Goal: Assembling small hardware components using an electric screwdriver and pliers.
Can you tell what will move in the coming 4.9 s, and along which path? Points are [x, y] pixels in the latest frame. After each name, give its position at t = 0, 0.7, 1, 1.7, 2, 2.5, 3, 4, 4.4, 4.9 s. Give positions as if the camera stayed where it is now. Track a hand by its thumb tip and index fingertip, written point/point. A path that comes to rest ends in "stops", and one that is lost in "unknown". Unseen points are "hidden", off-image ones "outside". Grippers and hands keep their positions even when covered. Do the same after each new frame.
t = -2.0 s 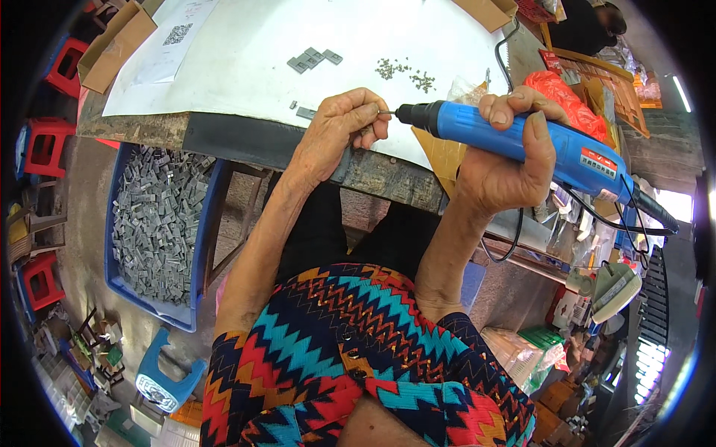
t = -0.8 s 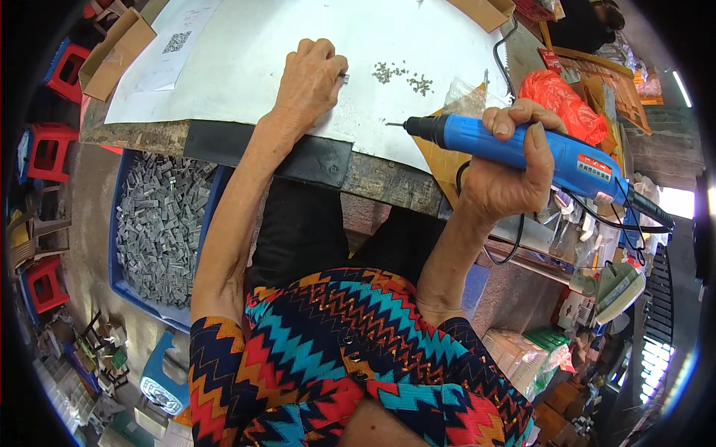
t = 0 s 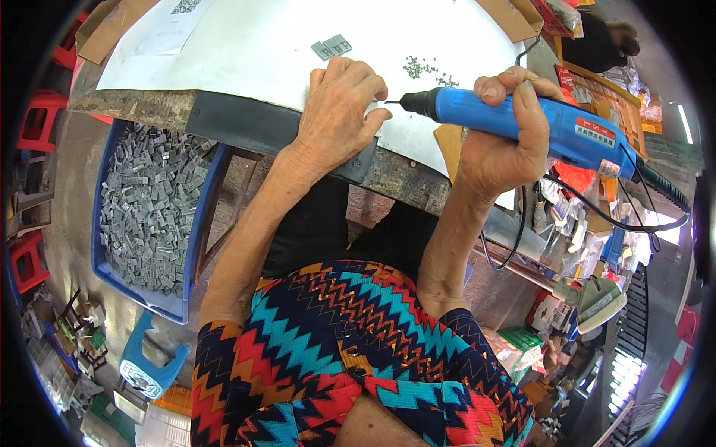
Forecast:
blue electric screwdriver: [530, 123] [528, 124] [524, 122] [528, 113] [513, 97] [500, 87] [497, 87] [470, 39] [471, 33] [469, 45]
left hand: [381, 115]/[381, 98] [379, 112]/[378, 101] [378, 112]/[377, 103] [372, 109]/[377, 94] [365, 100]/[371, 84] [363, 100]/[365, 90] stops
right hand: [525, 96]/[538, 79] [523, 96]/[533, 79] [518, 95]/[530, 77] [522, 87]/[534, 69] [497, 63]/[512, 53] [471, 59]/[492, 45] [467, 60]/[490, 43] [400, 27]/[432, 4] [390, 18]/[412, 10] [397, 36]/[429, 14]

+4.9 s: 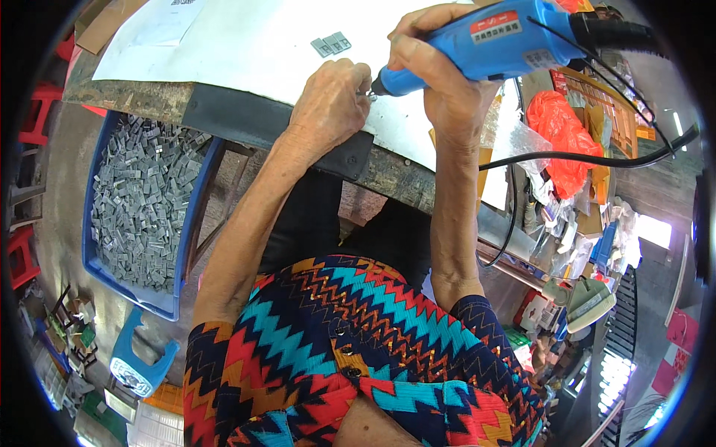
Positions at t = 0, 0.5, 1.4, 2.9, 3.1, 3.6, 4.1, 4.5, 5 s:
blue electric screwdriver: [475, 49] [498, 105] [553, 186] [537, 108] [539, 125] [540, 141] [543, 146] [547, 154] [550, 162]
left hand: [362, 96]/[360, 90] [366, 96]/[361, 89] [369, 97]/[374, 90] [125, 186]/[122, 176] [161, 150]/[159, 134] [415, 100]/[420, 84] [418, 100]/[414, 92] [424, 104]/[421, 93] [428, 108]/[424, 99]
right hand: [405, 35]/[437, 16] [430, 88]/[467, 60] [526, 171]/[557, 136] [520, 74]/[532, 73] [526, 89]/[538, 88] [532, 113]/[545, 109] [545, 124]/[553, 119] [551, 134]/[565, 131] unknown

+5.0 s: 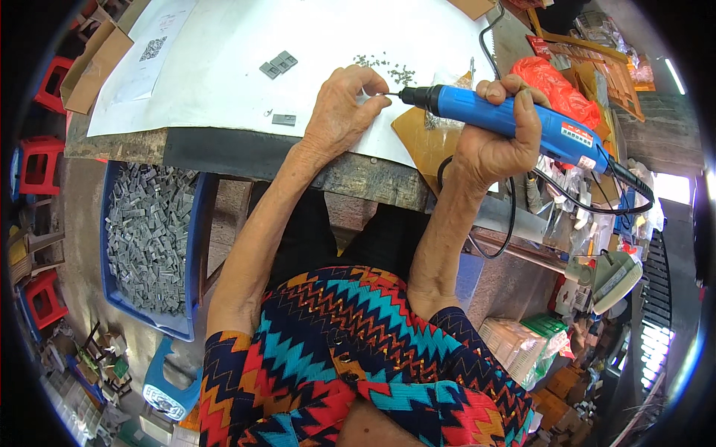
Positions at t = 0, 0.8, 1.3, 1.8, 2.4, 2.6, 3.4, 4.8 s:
blue electric screwdriver: [520, 124] [529, 138] [531, 142] [518, 146] [506, 143] [501, 144] [496, 144] [399, 25]
small gray metal plate: [268, 70] [268, 70] [268, 70] [268, 70] [272, 70] [279, 70] [303, 87] [326, 102]
left hand: [387, 103]/[382, 94] [397, 118]/[395, 109] [399, 120]/[402, 103] [279, 75]/[281, 67] [262, 67]/[278, 44] [269, 70]/[291, 47] [290, 83]/[304, 55] [327, 103]/[324, 93]

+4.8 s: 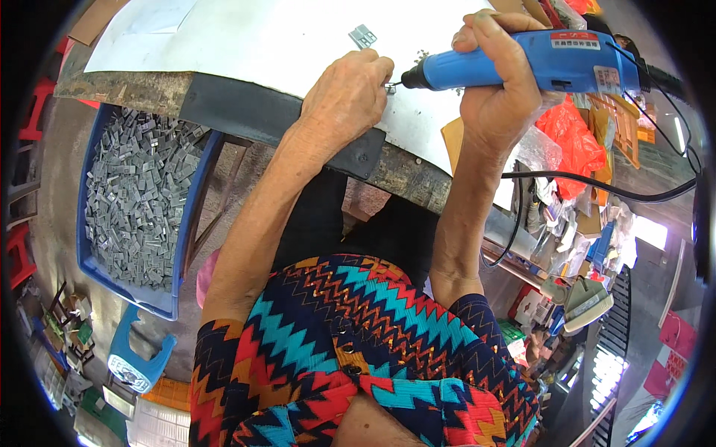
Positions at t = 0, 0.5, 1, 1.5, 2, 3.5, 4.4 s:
blue electric screwdriver: [524, 63] [519, 59] [509, 44] [499, 40] [519, 95] [548, 116] [540, 147]
small gray metal plate: [387, 89] [387, 90] [389, 89] [389, 91] [390, 94] [374, 63] hidden
left hand: [380, 89]/[380, 78] [380, 89]/[379, 78] [378, 89]/[379, 80] [376, 88]/[377, 81] [381, 92]/[379, 83] [371, 75]/[374, 66] [192, 130]/[190, 114]
right hand: [492, 29]/[500, 16] [482, 26]/[494, 19] [497, 37]/[505, 26] [467, 36]/[488, 28] [441, 64]/[462, 46] [534, 85]/[547, 83] [556, 131]/[565, 119]

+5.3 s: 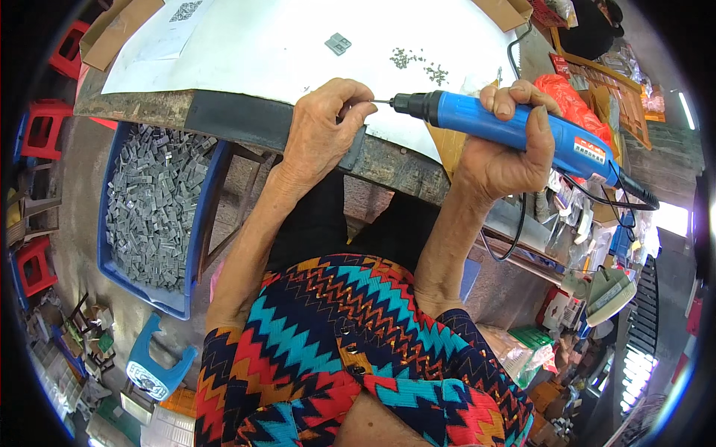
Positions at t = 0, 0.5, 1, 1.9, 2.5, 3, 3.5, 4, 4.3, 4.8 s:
blue electric screwdriver: [515, 126] [514, 129] [526, 139] [526, 139] [528, 112] [479, 29] [456, 21] [454, 21] [419, 1] outside
small gray metal plate: [335, 46] [335, 46] [335, 46] [345, 55] [359, 73] [364, 77] stops
left hand: [369, 107]/[366, 103] [372, 110]/[372, 105] [376, 117]/[376, 111] [329, 53]/[342, 37] [352, 73]/[350, 64] [351, 73]/[351, 68] [354, 75]/[352, 70] [355, 75]/[352, 69] [355, 77]/[355, 68] [354, 70]/[359, 68]
right hand: [537, 120]/[548, 100] [532, 120]/[544, 100] [532, 134]/[549, 103] [530, 130]/[544, 105] [526, 91]/[539, 76] [447, 1]/outside outside [415, 1]/outside outside [322, 6]/outside

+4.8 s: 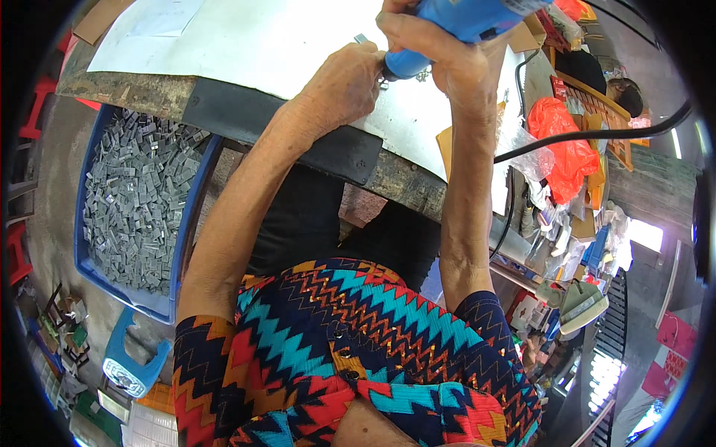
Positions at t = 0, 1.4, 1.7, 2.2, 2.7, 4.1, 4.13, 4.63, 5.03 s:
blue electric screwdriver: [456, 22] [491, 31] [481, 28] [509, 88] [545, 166] [546, 129] [545, 130] [551, 153] [554, 160]
left hand: [373, 76]/[377, 74] [371, 81]/[370, 79] [364, 83]/[365, 79] [373, 86]/[370, 79] [372, 84]/[369, 75] [167, 143]/[171, 129] [195, 135]/[201, 120] [426, 99]/[431, 88] [437, 96]/[432, 91]
right hand: [394, 15]/outside [418, 15]/[444, 0] [418, 18]/[441, 2] [425, 74]/[447, 50] [532, 152]/[556, 128] [533, 92]/[545, 93] [536, 96]/[548, 96] [552, 128]/[563, 126] [557, 141]/[570, 137]

